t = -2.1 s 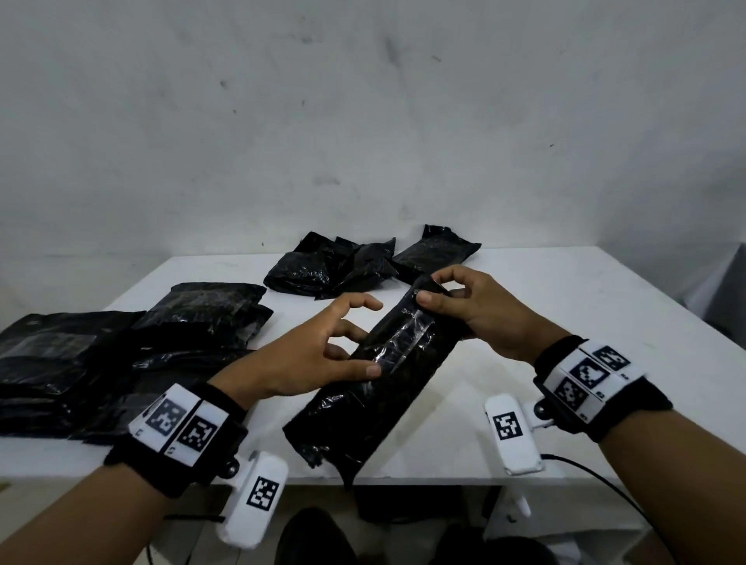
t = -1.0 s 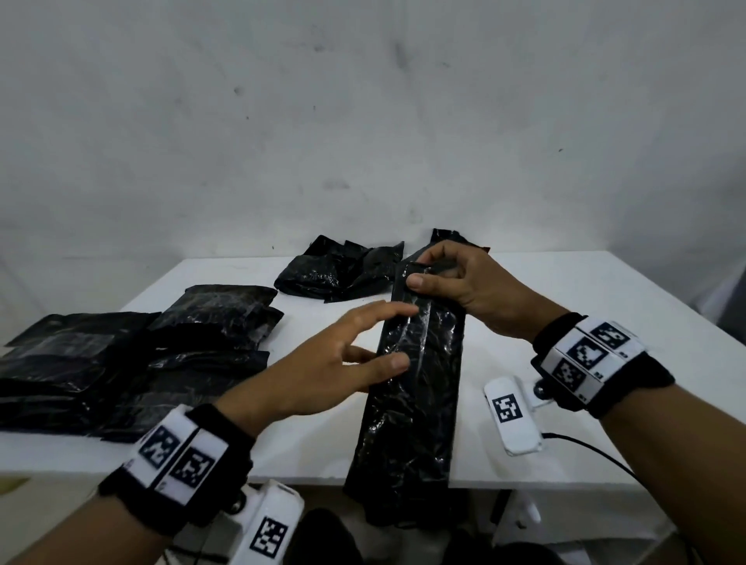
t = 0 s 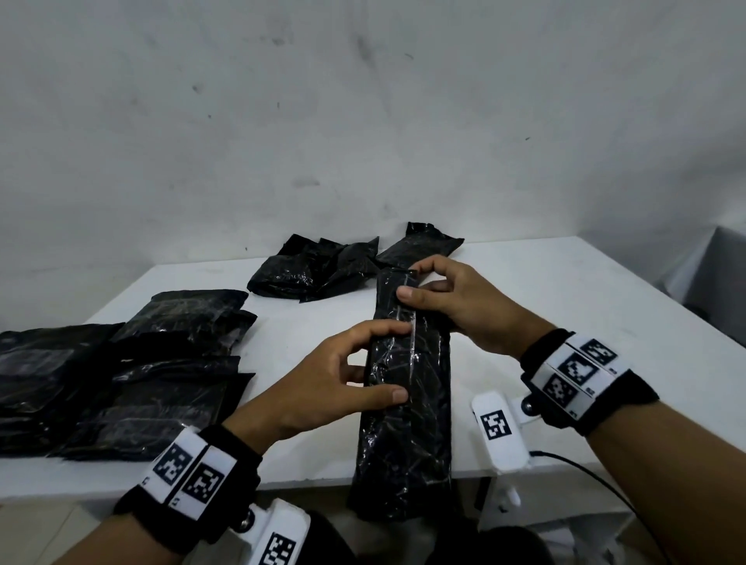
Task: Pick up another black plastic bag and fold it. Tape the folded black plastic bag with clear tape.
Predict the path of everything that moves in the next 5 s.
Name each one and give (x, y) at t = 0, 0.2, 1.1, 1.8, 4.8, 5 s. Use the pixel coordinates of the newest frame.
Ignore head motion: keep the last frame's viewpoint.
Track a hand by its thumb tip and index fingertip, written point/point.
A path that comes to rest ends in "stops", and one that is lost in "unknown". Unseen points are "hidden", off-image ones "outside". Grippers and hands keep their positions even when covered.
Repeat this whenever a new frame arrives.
long black plastic bag: (407, 394) (416, 391) (589, 393) (637, 348) (622, 329) (619, 328)
left hand: (406, 392)/(411, 326) (412, 402)/(417, 319) (585, 409)/(586, 326) (641, 355)/(619, 295) (630, 350)/(606, 296) (624, 350)/(604, 294)
right hand: (399, 290)/(407, 278) (404, 282)/(411, 271) outside (720, 297)/(721, 337) outside unknown

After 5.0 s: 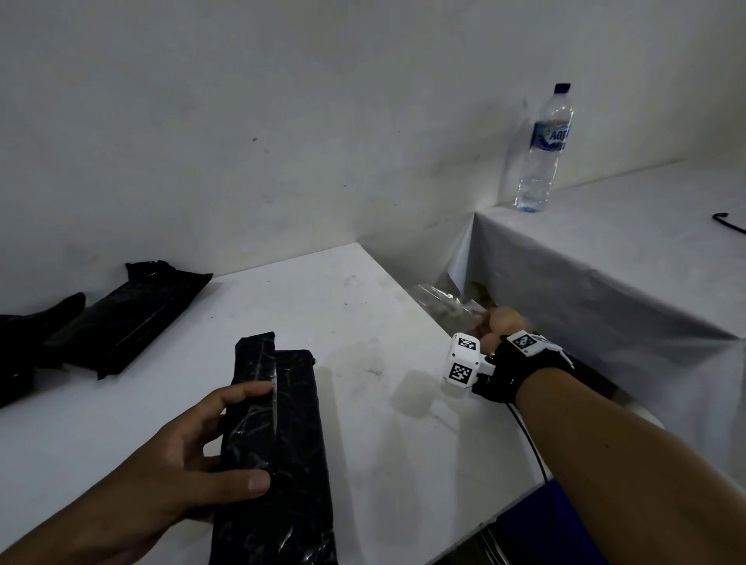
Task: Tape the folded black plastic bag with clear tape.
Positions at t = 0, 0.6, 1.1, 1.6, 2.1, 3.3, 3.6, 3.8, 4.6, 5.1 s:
long black plastic bag: (276, 454) (261, 456) (267, 454) (259, 459) (267, 462) outside outside outside outside outside
strip of clear tape: (451, 305) (457, 306) (462, 306) (465, 301) (531, 295) (179, 292) outside outside outside outside
left hand: (260, 513)/(276, 387) (244, 519)/(262, 388) (262, 503)/(268, 384) (245, 513)/(259, 388) (258, 509)/(267, 392) outside outside outside outside outside

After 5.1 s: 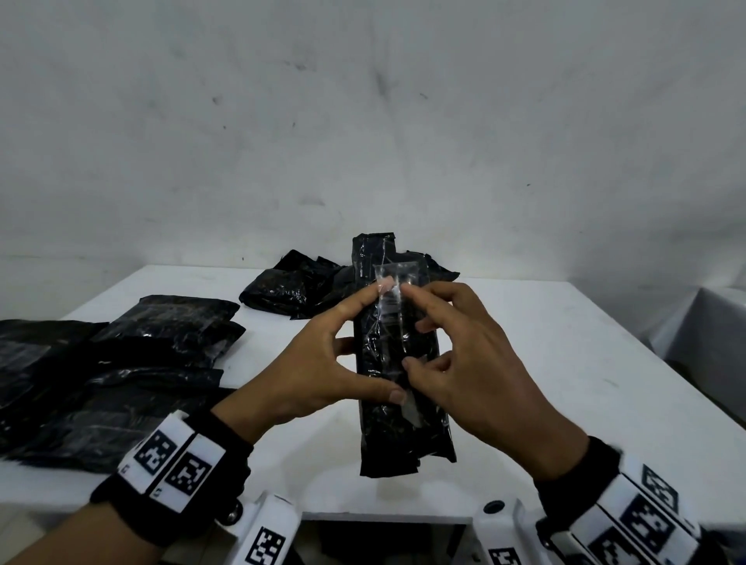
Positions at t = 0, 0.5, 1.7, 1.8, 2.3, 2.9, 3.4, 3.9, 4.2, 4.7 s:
long black plastic bag: (396, 356) (400, 360) (399, 375) (395, 376) (381, 336) (380, 354) (387, 348) (393, 356) (386, 370) (383, 374)
strip of clear tape: (399, 344) (402, 347) (401, 364) (399, 364) (383, 326) (382, 343) (390, 339) (398, 345) (390, 358) (384, 362)
left hand: (404, 400)/(398, 280) (398, 387)/(395, 279) (392, 410)/(378, 278) (390, 408)/(374, 277) (376, 350)/(347, 283) (354, 394)/(361, 332) (371, 306)/(367, 265) (388, 333)/(394, 305) (381, 351)/(397, 301) (371, 394)/(381, 308)
right hand: (408, 362)/(396, 283) (406, 367)/(407, 282) (410, 329)/(390, 294) (406, 318)/(388, 289) (419, 312)/(425, 275) (404, 328)/(442, 259) (434, 305)/(451, 272) (450, 297)/(452, 264) (426, 306)/(438, 273) (433, 305)/(438, 274)

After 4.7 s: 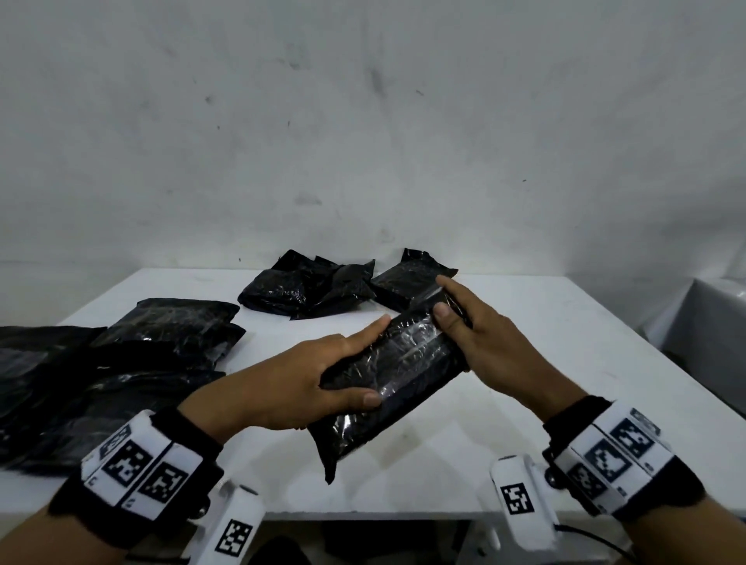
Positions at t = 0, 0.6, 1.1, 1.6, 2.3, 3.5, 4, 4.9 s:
long black plastic bag: (389, 373) (385, 375) (398, 364) (387, 372) (380, 371) (377, 399) (298, 378) (300, 355)
strip of clear tape: (389, 361) (387, 363) (404, 348) (386, 361) (383, 356) (377, 383) (292, 367) (297, 345)
left hand: (379, 393)/(386, 307) (390, 361)/(384, 307) (383, 433)/(397, 359) (359, 378)/(369, 320) (365, 403)/(378, 338) (351, 425)/(363, 344) (196, 369)/(198, 342) (281, 385)/(282, 353)
right hand: (437, 302)/(441, 271) (427, 371)/(405, 314) (444, 351)/(425, 313) (436, 357)/(414, 321) (428, 360)/(436, 275) (420, 303)/(411, 284) (374, 342)/(362, 328) (339, 347)/(351, 334)

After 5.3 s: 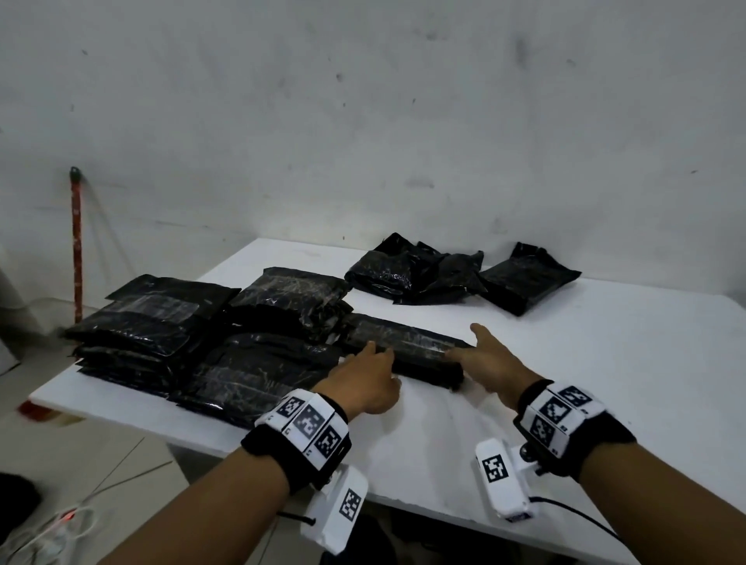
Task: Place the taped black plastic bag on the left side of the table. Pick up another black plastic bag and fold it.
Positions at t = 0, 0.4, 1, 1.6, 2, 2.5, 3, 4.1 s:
wide black plastic bag: (526, 278) (526, 278) (526, 278) (526, 278) (534, 276) (568, 266) (580, 335) (557, 412)
left hand: (399, 379)/(389, 353) (395, 384)/(383, 358) (416, 363)/(409, 331) (516, 277)/(508, 271) (516, 274)/(514, 271) (544, 259)/(523, 248) (565, 317)/(536, 313) (506, 321)/(501, 336)
right hand: (446, 350)/(465, 326) (450, 360)/(442, 350) (468, 352)/(463, 335) (561, 301)/(564, 305) (529, 290)/(536, 297) (586, 292)/(587, 287) (620, 390)/(627, 357) (655, 344)/(658, 348)

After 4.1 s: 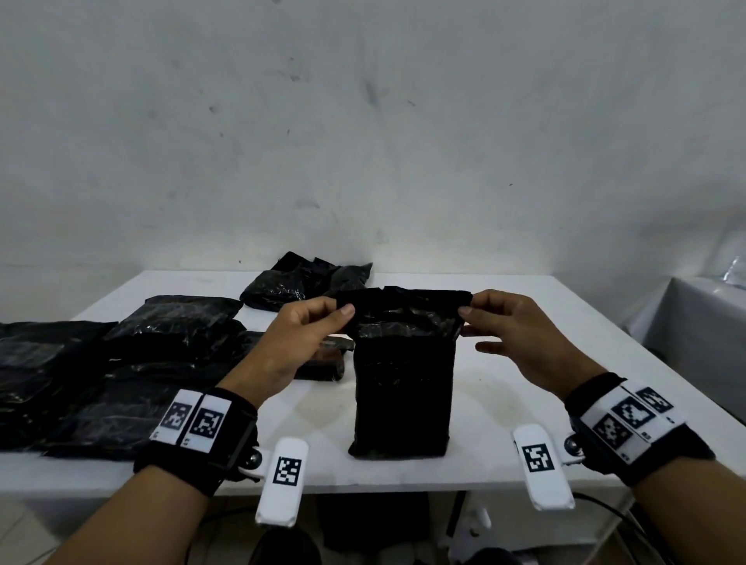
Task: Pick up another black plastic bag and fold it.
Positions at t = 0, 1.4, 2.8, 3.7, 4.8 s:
left hand: (353, 309)/(352, 322) (367, 313)/(372, 307) (337, 311)/(353, 290) (347, 329)/(349, 297) (348, 344)/(371, 334)
right hand: (460, 310)/(462, 313) (460, 309)/(450, 307) (463, 310)/(458, 312) (462, 328)/(458, 317) (402, 323)/(402, 320)

